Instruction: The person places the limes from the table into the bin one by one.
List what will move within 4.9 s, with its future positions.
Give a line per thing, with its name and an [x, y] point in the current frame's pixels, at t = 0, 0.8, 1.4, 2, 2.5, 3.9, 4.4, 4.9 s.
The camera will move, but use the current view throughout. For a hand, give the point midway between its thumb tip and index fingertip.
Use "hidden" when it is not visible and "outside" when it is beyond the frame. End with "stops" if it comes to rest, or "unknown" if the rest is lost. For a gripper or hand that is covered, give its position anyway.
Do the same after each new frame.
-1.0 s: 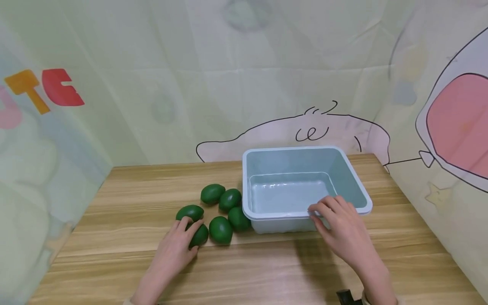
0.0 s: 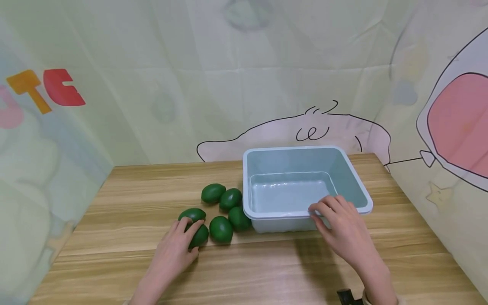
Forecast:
green lime: [197, 236] [198, 233] [201, 229] [205, 223] [208, 216] [232, 195] [238, 189] [242, 182]
left hand: [192, 232] [193, 231] [195, 227] [200, 220] [203, 213] [227, 193] [233, 186] [236, 180]

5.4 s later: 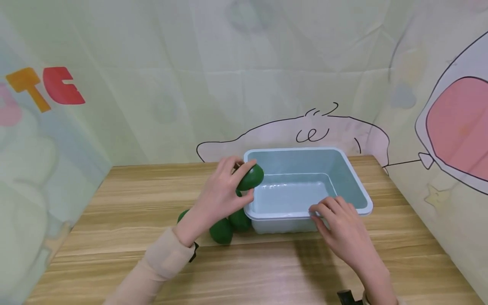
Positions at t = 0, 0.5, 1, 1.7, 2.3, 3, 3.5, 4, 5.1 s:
green lime: [250, 177] [257, 173] [267, 176] [285, 179] [282, 179] [285, 183] [286, 184] [280, 210] [280, 210]
left hand: [244, 175] [252, 171] [260, 173] [275, 176] [274, 177] [276, 181] [277, 181] [275, 177] [269, 183]

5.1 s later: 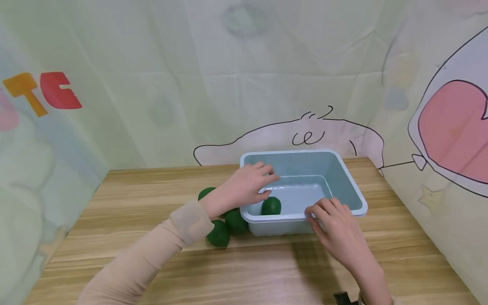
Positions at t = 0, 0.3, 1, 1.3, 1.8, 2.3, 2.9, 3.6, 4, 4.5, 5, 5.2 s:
left hand: [265, 185] [265, 188] [263, 193] [259, 191] [252, 191] [246, 193] [239, 197] [226, 207] [223, 213] [220, 224] [219, 230] [219, 231]

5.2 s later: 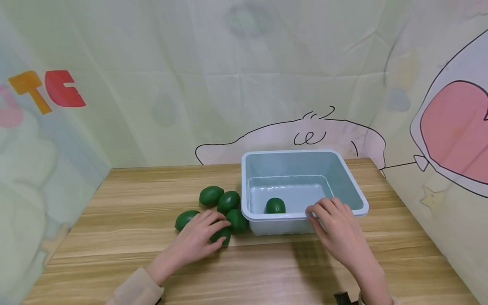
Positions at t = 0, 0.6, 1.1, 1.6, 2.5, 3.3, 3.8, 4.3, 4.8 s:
left hand: [220, 229] [219, 231] [219, 234] [217, 237] [215, 239] [214, 239] stops

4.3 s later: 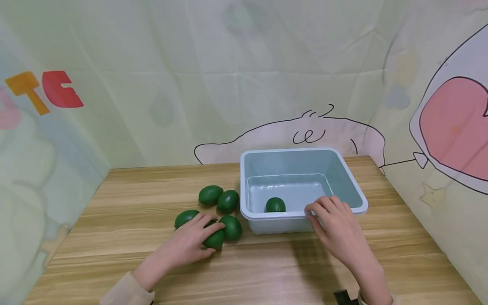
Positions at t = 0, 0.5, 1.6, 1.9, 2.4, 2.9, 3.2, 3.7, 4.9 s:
green lime: [213, 236] [213, 235] [214, 230] [215, 226] [217, 219] [220, 214] [221, 208] [226, 203] [238, 189]
left hand: [212, 236] [212, 235] [212, 230] [214, 226] [216, 220] [218, 213] [220, 208] [225, 204] [237, 189]

